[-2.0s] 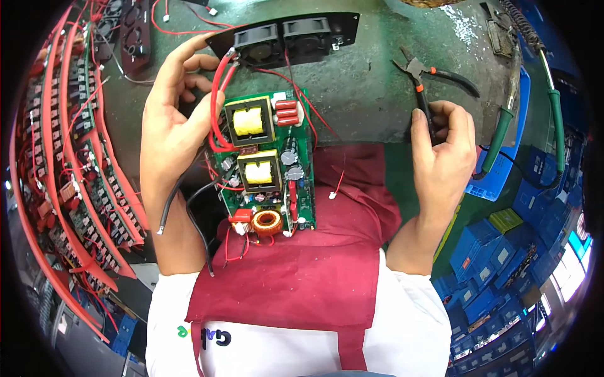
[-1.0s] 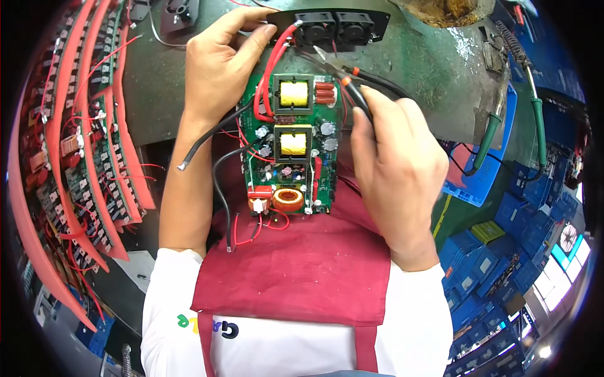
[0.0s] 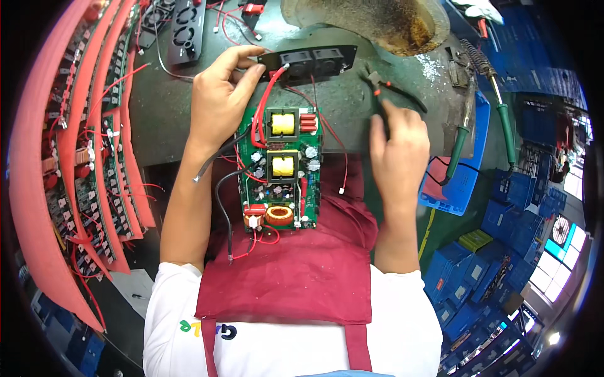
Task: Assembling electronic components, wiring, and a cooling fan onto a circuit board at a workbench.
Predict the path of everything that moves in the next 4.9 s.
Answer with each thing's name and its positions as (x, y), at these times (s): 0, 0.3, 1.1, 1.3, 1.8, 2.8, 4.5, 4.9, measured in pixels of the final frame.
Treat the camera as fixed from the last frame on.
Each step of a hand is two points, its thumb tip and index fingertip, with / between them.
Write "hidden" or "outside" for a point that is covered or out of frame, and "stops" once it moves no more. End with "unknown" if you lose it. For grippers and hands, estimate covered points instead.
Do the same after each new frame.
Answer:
green-handled soldering iron with thick barrel: (463, 130) (463, 130) (463, 130) (463, 130) (463, 132) (450, 122) stops
thick red wire: (262, 100) (262, 100) (260, 110) (263, 104) (267, 107) (256, 109) (267, 111) (259, 105)
left hand: (261, 67)/(261, 52) (248, 65)/(246, 63) (271, 94)/(270, 99) (272, 91)/(271, 97) (276, 93)/(272, 101) (264, 94)/(262, 100) (280, 97)/(279, 105) (267, 96)/(268, 92)
right hand: (384, 118)/(391, 103) (368, 101)/(377, 74) (356, 95)/(373, 63) (357, 96)/(371, 67) (459, 151)/(475, 148) (490, 148)/(490, 144) (414, 146)/(422, 145) (466, 179)/(451, 175)

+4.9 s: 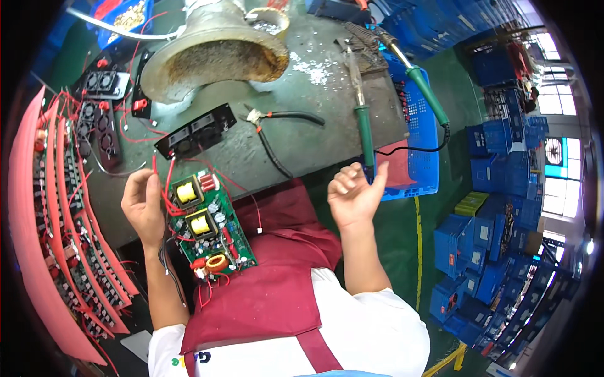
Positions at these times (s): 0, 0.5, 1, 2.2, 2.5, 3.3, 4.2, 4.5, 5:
green-handled soldering iron with thick barrel: (362, 109) (362, 103) (388, 119) (392, 92) (401, 98) (377, 94) (397, 102) (401, 115) (336, 191)
thick red wire: (158, 183) (154, 185) (150, 182) (151, 184) (152, 182) (152, 182) (152, 183) (148, 179) (140, 182)
left hand: (153, 177)/(154, 173) (149, 179)/(148, 173) (147, 177)/(146, 173) (148, 179)/(147, 173) (149, 177)/(147, 173) (149, 177)/(147, 173) (150, 178)/(148, 172) (145, 178)/(142, 170) (140, 178)/(136, 170)
right hand: (387, 163)/(360, 169) (383, 148)/(363, 132) (407, 158)/(390, 141) (407, 106)/(396, 105) (406, 109)/(404, 108) (365, 116)/(363, 100) (415, 125)/(394, 109) (416, 136)/(395, 122) (280, 237)/(299, 206)

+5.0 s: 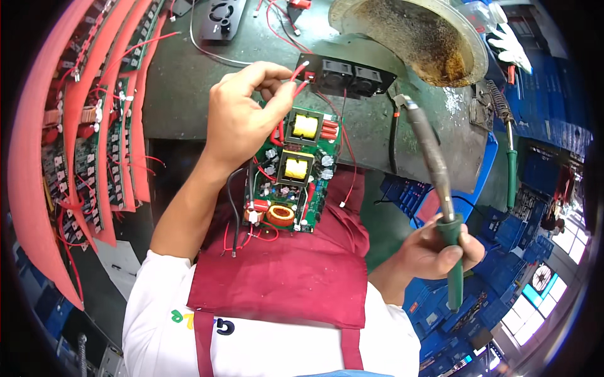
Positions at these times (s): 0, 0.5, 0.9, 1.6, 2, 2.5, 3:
green-handled soldering iron with thick barrel: (449, 222) (372, 206) (354, 186) (436, 196) (378, 171) (375, 152) (386, 173)
thick red wire: (286, 90) (286, 93) (283, 91) (312, 114) (321, 135) (323, 141) (292, 105)
left hand: (291, 86)/(290, 74) (289, 88)/(290, 78) (287, 87)/(288, 77) (307, 123)/(306, 118) (315, 143)/(310, 134) (318, 157)/(321, 145) (295, 104)/(290, 94)
right hand: (458, 254)/(464, 233) (359, 231)/(390, 219) (339, 214)/(364, 198) (411, 246)/(443, 210) (319, 212)/(345, 194) (319, 203)/(348, 186) (341, 252)/(369, 192)

